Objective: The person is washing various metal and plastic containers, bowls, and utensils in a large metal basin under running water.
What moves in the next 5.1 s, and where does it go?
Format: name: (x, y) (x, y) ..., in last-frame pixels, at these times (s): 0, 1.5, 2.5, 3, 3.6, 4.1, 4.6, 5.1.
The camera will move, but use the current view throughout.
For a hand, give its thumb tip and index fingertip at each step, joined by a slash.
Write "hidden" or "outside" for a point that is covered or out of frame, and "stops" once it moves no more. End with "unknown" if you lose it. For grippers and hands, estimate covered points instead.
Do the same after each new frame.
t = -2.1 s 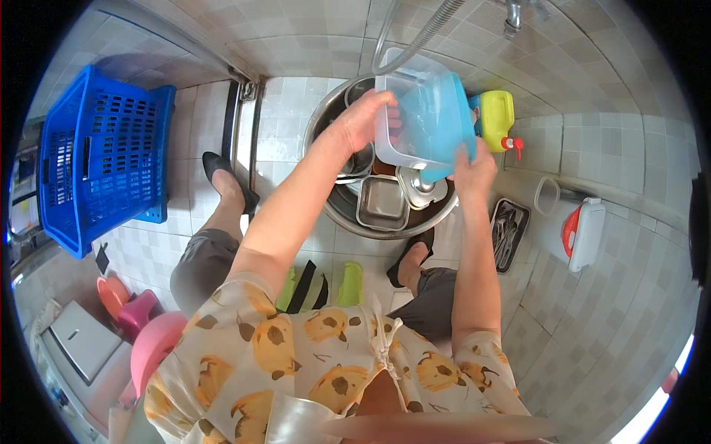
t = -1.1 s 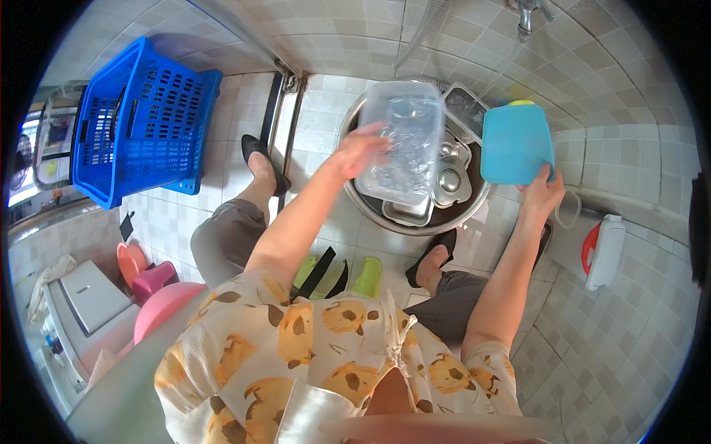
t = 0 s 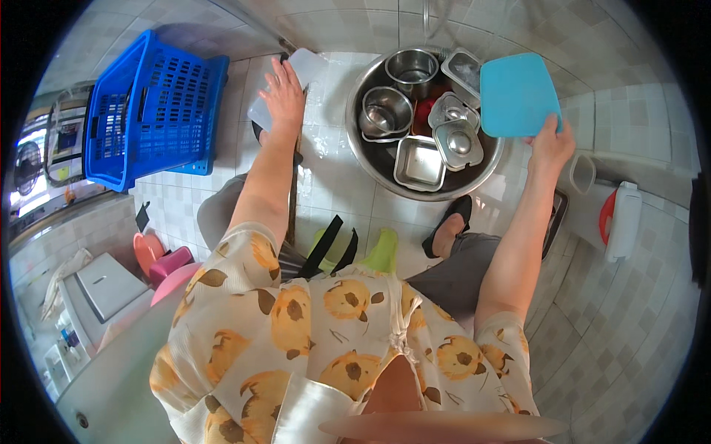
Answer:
clear plastic container: (284, 91) (486, 62) (455, 35) (474, 46) (479, 59) (414, 70) (384, 42) (405, 51)
blue plastic lid: (519, 95) (534, 121) (553, 129) (549, 123) (543, 112) (498, 57) (473, 22) (495, 40)
left hand: (291, 84)/(284, 64) (470, 47)/(495, 31) (451, 44)/(452, 48) (460, 48)/(454, 50) (437, 41)/(449, 23) (357, 70)/(369, 39) (340, 49)/(337, 28) (338, 27)/(322, 1)
right hand: (552, 115)/(545, 111) (563, 137)/(560, 137) (579, 147)/(574, 144) (576, 142)/(570, 140) (569, 129)/(566, 124) (535, 89)/(531, 81) (518, 28)/(515, 21) (529, 82)/(526, 64)

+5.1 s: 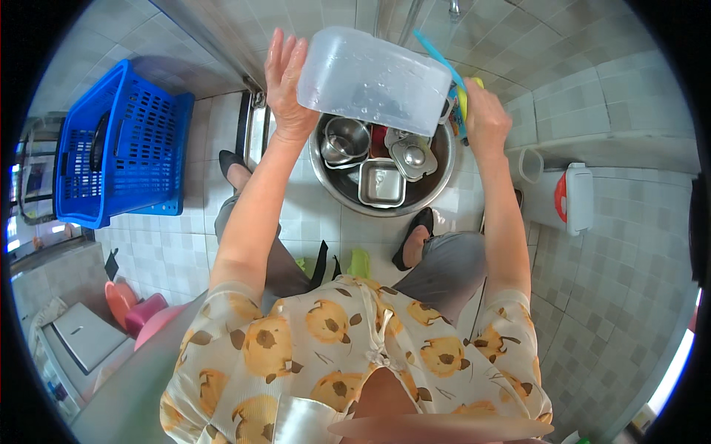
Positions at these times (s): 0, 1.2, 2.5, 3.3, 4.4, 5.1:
clear plastic container: (373, 82) (355, 135) (259, 117) (225, 149) (281, 98) (286, 113)
blue plastic lid: (442, 64) (402, 186) (260, 107) (225, 142) (296, 94) (298, 109)
left hand: (317, 64)/(308, 40) (324, 130)/(326, 113) (252, 113)/(256, 105) (221, 156)/(219, 159) (306, 114)/(299, 100) (285, 133)/(280, 126)
right hand: (472, 95)/(468, 81) (443, 116)/(449, 97) (452, 141)/(444, 140) (396, 130)/(396, 131) (388, 150)/(388, 147) (393, 161)/(392, 159)

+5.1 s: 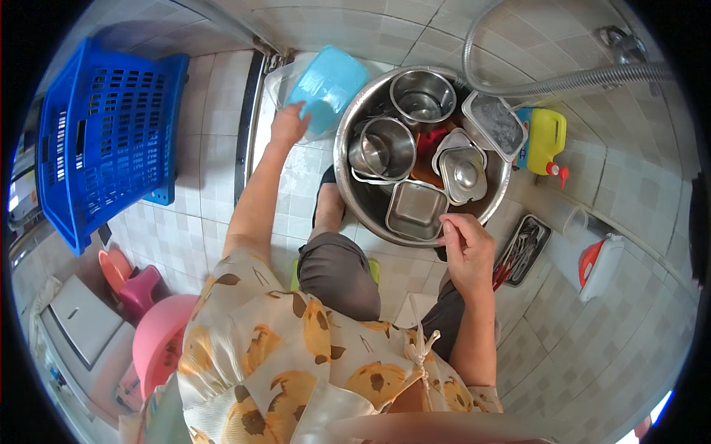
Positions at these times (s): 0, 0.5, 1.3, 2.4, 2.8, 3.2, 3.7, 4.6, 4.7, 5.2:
clear plastic container: (309, 95) (302, 114) (297, 163) (303, 163) stops
blue plastic lid: (327, 90) (315, 111) (297, 177) (301, 173) stops
deep rectangular steel pan: (494, 124) (494, 124) (494, 124) (471, 114) (466, 105) (475, 111) (474, 133) (486, 113) (487, 114) (484, 107)
left hand: (304, 113)/(299, 103) (287, 163)/(286, 164) (332, 177)/(334, 164) (462, 135)/(461, 132) (469, 127)/(460, 121) (481, 131)/(464, 127) (472, 137)/(461, 144) (471, 96)/(468, 103) (476, 101)/(470, 104) (492, 140)/(503, 125)
right hand: (447, 226)/(446, 219) (437, 216)/(436, 209) (431, 219)/(431, 211) (443, 235)/(444, 229) (440, 231)/(441, 226) (447, 224)/(448, 219) (463, 223)/(462, 218) (463, 211)/(463, 206) (464, 212)/(464, 206) (512, 120)/(524, 114)

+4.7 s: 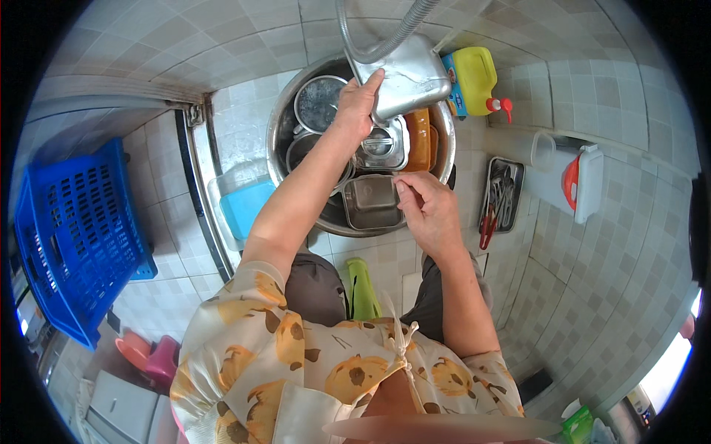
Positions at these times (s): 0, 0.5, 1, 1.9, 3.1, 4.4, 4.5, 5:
deep rectangular steel pan: (401, 79) (393, 73) (402, 59) (395, 57) (414, 78) (374, 82) (371, 83) (306, 111)
left hand: (383, 72)/(381, 76) (412, 103)/(418, 83) (394, 94)/(394, 73) (357, 87)/(374, 52) (388, 77)/(403, 78) (353, 126)/(354, 125) (351, 128)/(350, 129) (291, 158)/(284, 165)
right hand: (403, 187)/(402, 181) (424, 75)/(436, 63) (427, 72)/(427, 60) (390, 90)/(390, 51) (444, 75)/(442, 76) (414, 108)/(402, 95) (412, 108)/(399, 97) (361, 121)/(349, 100)

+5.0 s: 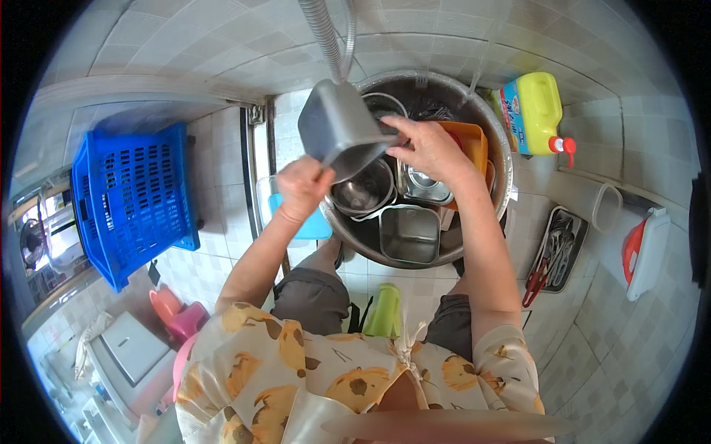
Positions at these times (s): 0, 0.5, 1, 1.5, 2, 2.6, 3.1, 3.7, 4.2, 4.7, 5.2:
deep rectangular steel pan: (343, 129) (263, 129) (279, 125) stops
round steel pot: (383, 111) (383, 111) (369, 122) (376, 119) (422, 103) (450, 108) (453, 113) (467, 91) (471, 90) (452, 100) (482, 101)
left hand: (330, 174)/(320, 179) (256, 140)/(255, 138) (274, 131)/(274, 133) (274, 132)/(267, 136) (257, 131)/(248, 127) (454, 150)/(443, 143) (434, 95)/(441, 114) (467, 96)/(468, 98) (478, 134)/(457, 128) (416, 139)/(447, 113) (440, 144)/(436, 111)
right hand: (404, 146)/(394, 122) (426, 124)/(428, 115) (409, 127)/(418, 118) (416, 124)/(424, 118) (453, 117)/(459, 117) (471, 107)/(480, 104) (458, 92)/(460, 81) (475, 86)/(484, 87) (506, 97)/(492, 82) (474, 118)/(473, 94) (503, 118)/(499, 112)

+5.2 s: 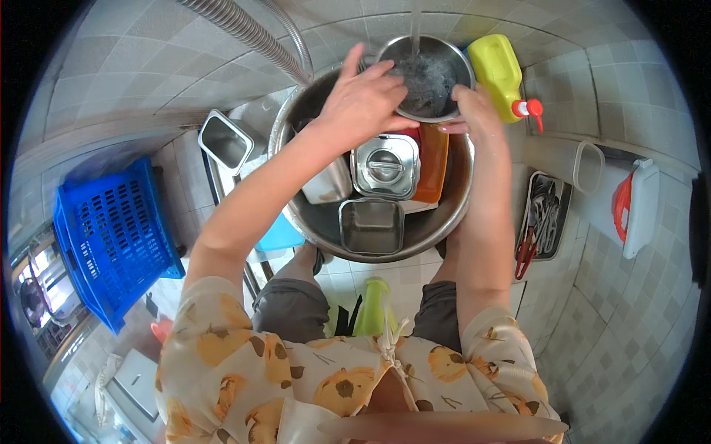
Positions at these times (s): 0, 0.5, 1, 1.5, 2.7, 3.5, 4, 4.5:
round steel pot: (424, 78) (411, 83) (399, 78) (319, 115) (264, 114) stops
round steel pot: (313, 135) (313, 135) (313, 135) hidden (282, 148) (268, 129) (377, 87) (383, 80)
left hand: (391, 131)/(381, 98) (383, 82)/(387, 67) (365, 87)/(358, 50) (291, 133)/(269, 109) (249, 131)/(245, 135) (233, 148)/(227, 151) (379, 95)/(386, 101) (355, 83)/(353, 53)
right hand: (455, 91)/(451, 86) (445, 93)/(456, 67) (417, 110)/(424, 88) (370, 127)/(361, 101) (329, 150)/(326, 131) (337, 141)/(349, 139) (411, 121)/(415, 116) (422, 91)/(438, 67)

